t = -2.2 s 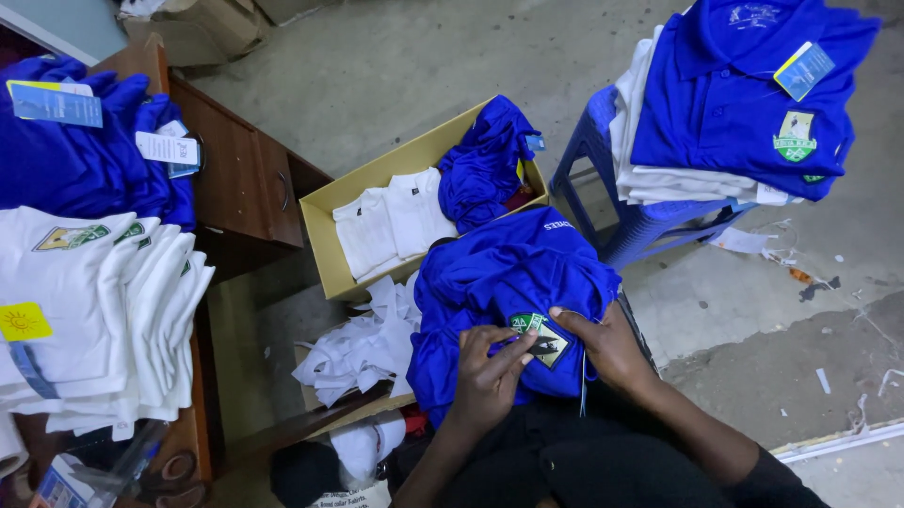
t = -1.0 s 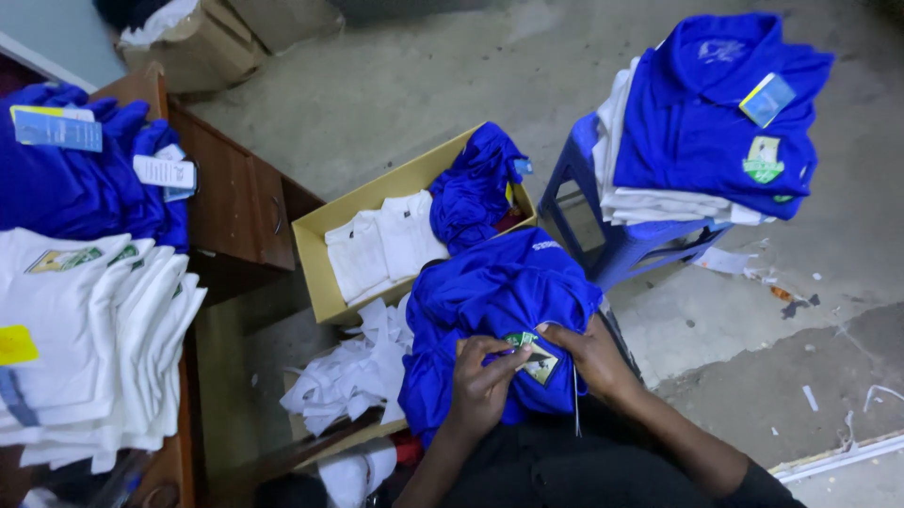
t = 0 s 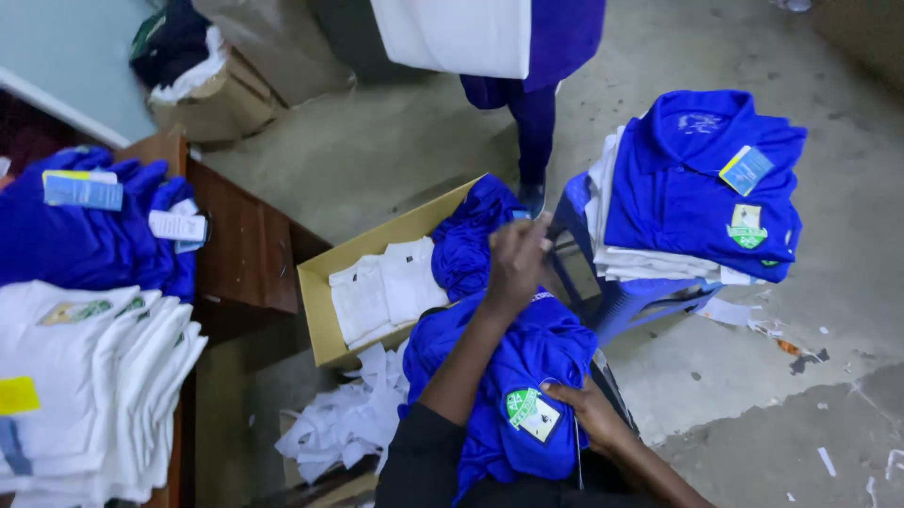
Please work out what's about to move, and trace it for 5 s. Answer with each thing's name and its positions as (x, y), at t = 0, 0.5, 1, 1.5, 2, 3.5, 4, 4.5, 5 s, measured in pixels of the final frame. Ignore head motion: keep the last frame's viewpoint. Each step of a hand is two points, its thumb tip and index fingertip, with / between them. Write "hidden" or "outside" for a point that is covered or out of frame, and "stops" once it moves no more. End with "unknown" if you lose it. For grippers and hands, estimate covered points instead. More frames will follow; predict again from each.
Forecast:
blue polo shirt with green crest: (511, 384) (500, 381) (485, 361) (499, 377) (493, 373) stops
purple thread snips: hidden hidden (491, 373) (538, 411) hidden (521, 404) (529, 419) (536, 435) (533, 419)
left hand: (539, 242)/(546, 215) (404, 335)/(400, 341) (494, 383)/(496, 360) (532, 420)/(537, 396) (573, 341)/(576, 307) (517, 413)/(516, 385) (543, 468)/(561, 431) (537, 421)/(547, 404) (523, 421)/(536, 413)
right hand: (544, 385)/(545, 358) (539, 389)/(539, 367) (532, 362)/(537, 334) (546, 371)/(549, 334) (546, 376)/(544, 359) (533, 367)/(531, 344) (532, 368)/(529, 338) (531, 361)/(526, 340) (534, 363)/(533, 347)

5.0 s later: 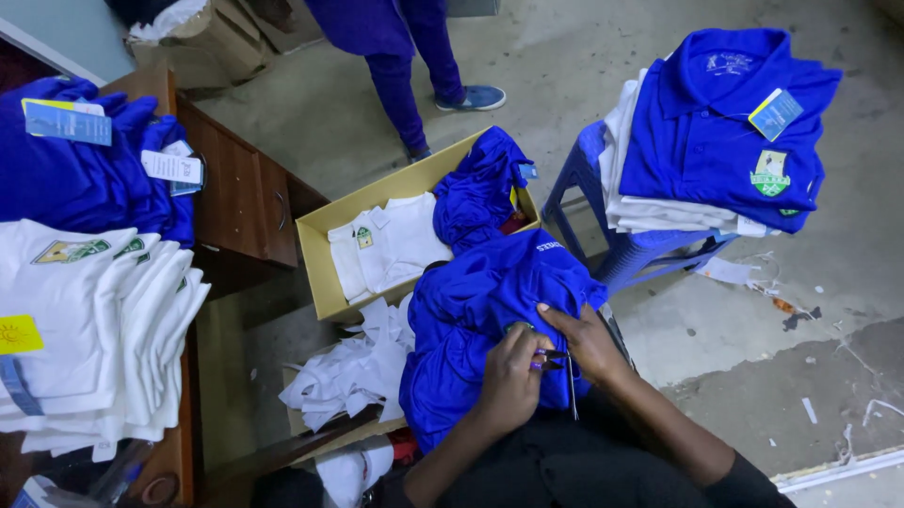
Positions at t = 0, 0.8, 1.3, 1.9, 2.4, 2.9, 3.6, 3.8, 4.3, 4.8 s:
purple thread snips: (544, 360) (530, 359) (528, 362) (531, 363) (531, 363) (532, 361) (499, 297) (523, 352) (526, 366) (533, 360)
left hand: (534, 362)/(548, 354) (523, 372)/(524, 344) (519, 370)/(521, 345) (521, 374)/(525, 347) (523, 374)/(528, 344) (523, 374)/(529, 343) (496, 308)/(496, 271) (532, 360)/(531, 326) (527, 373)/(527, 343) (531, 369)/(531, 337)
right hand: (543, 309)/(541, 294) (539, 299)/(538, 276) (541, 307)/(541, 275) (544, 312)/(543, 276) (547, 311)/(540, 281) (547, 310)/(539, 287) (554, 302)/(550, 275) (555, 294)/(552, 273) (541, 300)/(540, 272) (543, 300)/(540, 282)

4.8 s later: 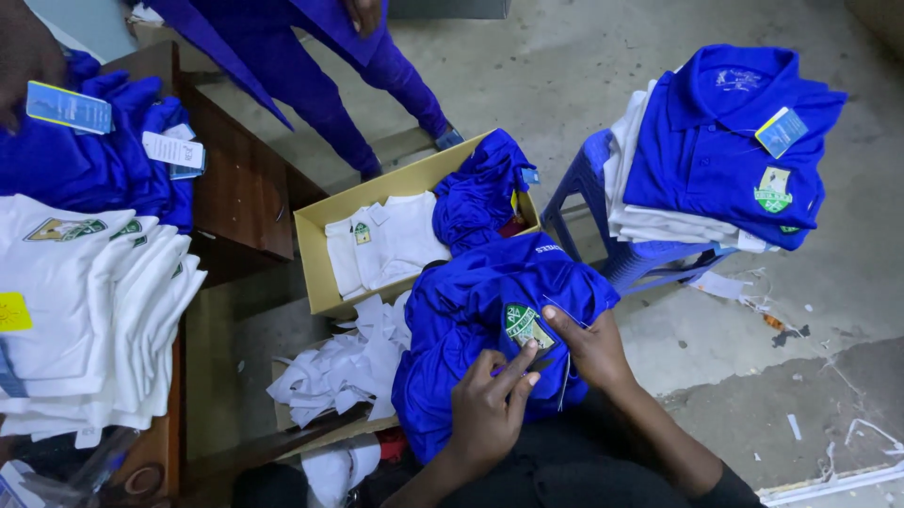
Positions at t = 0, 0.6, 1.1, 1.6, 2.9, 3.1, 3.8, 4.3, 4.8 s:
purple thread snips: (534, 367) (532, 371) (534, 363) (538, 381) (536, 363) (533, 361) (490, 420) hidden hidden
left hand: (532, 376)/(534, 343) (531, 377)/(532, 347) (532, 374)/(531, 342) (554, 393)/(548, 348) (530, 374)/(532, 341) (528, 370)/(530, 343) (519, 454)/(563, 454) (457, 311)/(465, 285) (469, 321)/(476, 292)
right hand: (547, 307)/(544, 289) (548, 306)/(550, 278) (550, 304)/(552, 279) (542, 301)/(534, 293) (551, 300)/(546, 307) (550, 300)/(546, 291) (579, 324)/(574, 301) (562, 298)/(539, 310) (574, 342)/(566, 313)

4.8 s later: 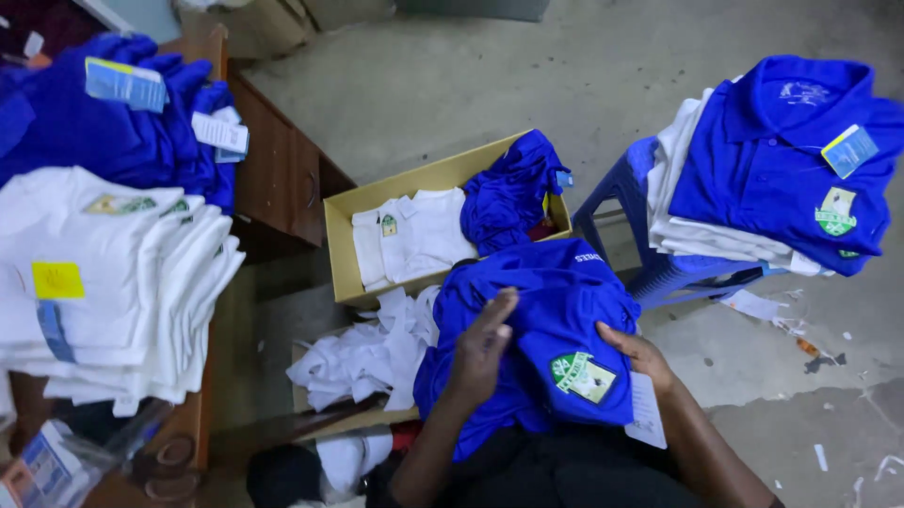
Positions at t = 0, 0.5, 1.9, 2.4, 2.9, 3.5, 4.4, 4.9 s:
blue polo shirt with green crest: (534, 339) (562, 315) (549, 341) (534, 284) (534, 284) hidden hidden hidden
blue polo shirt with white lettering: (510, 193) (510, 193) (510, 193) (512, 205) (488, 207) (537, 277) (550, 337) (564, 342)
purple thread snips: hidden hidden (525, 323) (508, 307) (511, 320) (515, 334) hidden hidden
left hand: (509, 325)/(517, 296) (440, 260)/(456, 268) (556, 327)/(570, 326) (528, 302)/(540, 305) (469, 258)/(473, 242) (366, 337)/(371, 322) (517, 337)/(507, 294) (464, 331)/(474, 336)
right hand: (607, 353)/(600, 323) (645, 282)/(638, 237) (594, 271)/(604, 286) (510, 266)/(506, 239) (523, 268)/(517, 277) (599, 247)/(573, 271) (604, 329)/(596, 344) (647, 324)/(635, 335)

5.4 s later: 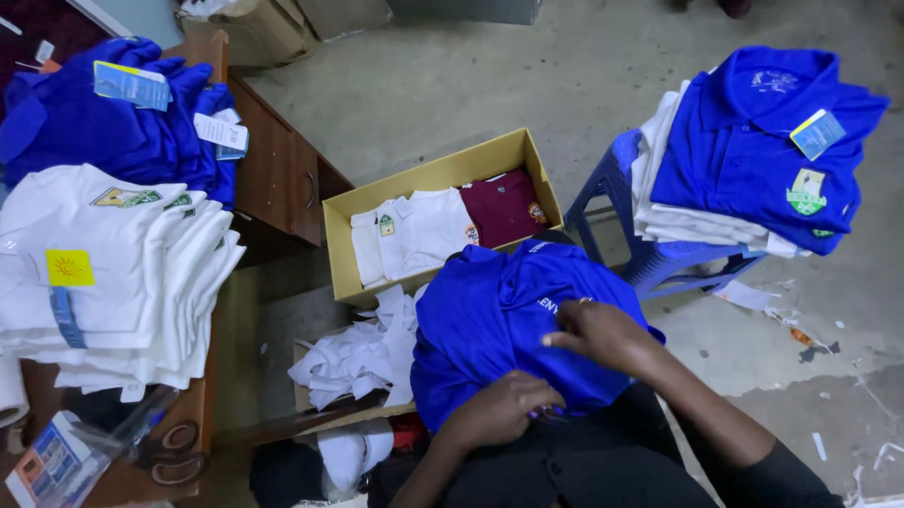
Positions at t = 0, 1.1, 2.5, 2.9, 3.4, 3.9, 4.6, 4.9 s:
purple thread snips: (542, 411) hidden (541, 326) (551, 349) (556, 358) (556, 354) (547, 348) (544, 349)
left hand: (526, 415)/(562, 408) (490, 298)/(497, 294) (542, 335)/(537, 302) (549, 357)/(547, 325) (556, 368)/(553, 338) (552, 362)/(553, 338) (544, 355)/(547, 333) (542, 358)/(542, 329)
right hand: (543, 344)/(564, 331) (545, 371)/(548, 365) (565, 302)/(580, 313) (571, 293)/(592, 316) (565, 284)/(579, 309) (563, 284)/(570, 310) (560, 289)/(573, 313) (558, 291)/(576, 315)

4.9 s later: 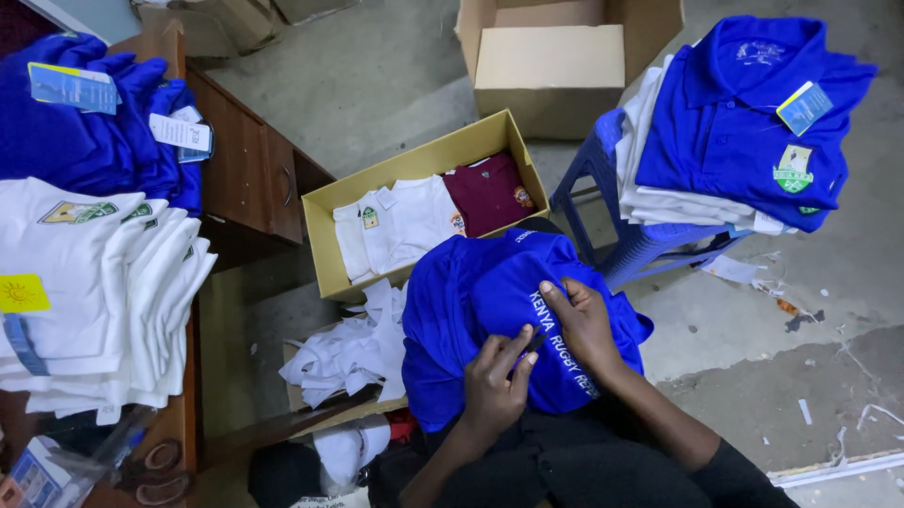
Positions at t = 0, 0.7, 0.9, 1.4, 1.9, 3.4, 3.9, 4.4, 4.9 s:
purple thread snips: (533, 346) (532, 346) (532, 346) (531, 345) (528, 347) (551, 346) (546, 356) (543, 351) (552, 357)
left hand: (531, 355)/(529, 326) (530, 355)/(529, 325) (530, 354)/(528, 325) (530, 354)/(529, 326) (526, 350)/(529, 327) (552, 355)/(548, 327) (549, 364)/(544, 335) (545, 361)/(540, 332) (553, 367)/(550, 339)
right hand: (544, 284)/(563, 309) (543, 284)/(561, 310) (542, 285)/(562, 310) (542, 286)/(559, 311) (541, 287)/(561, 313) (563, 314)/(571, 316) (550, 301)/(550, 304) stops

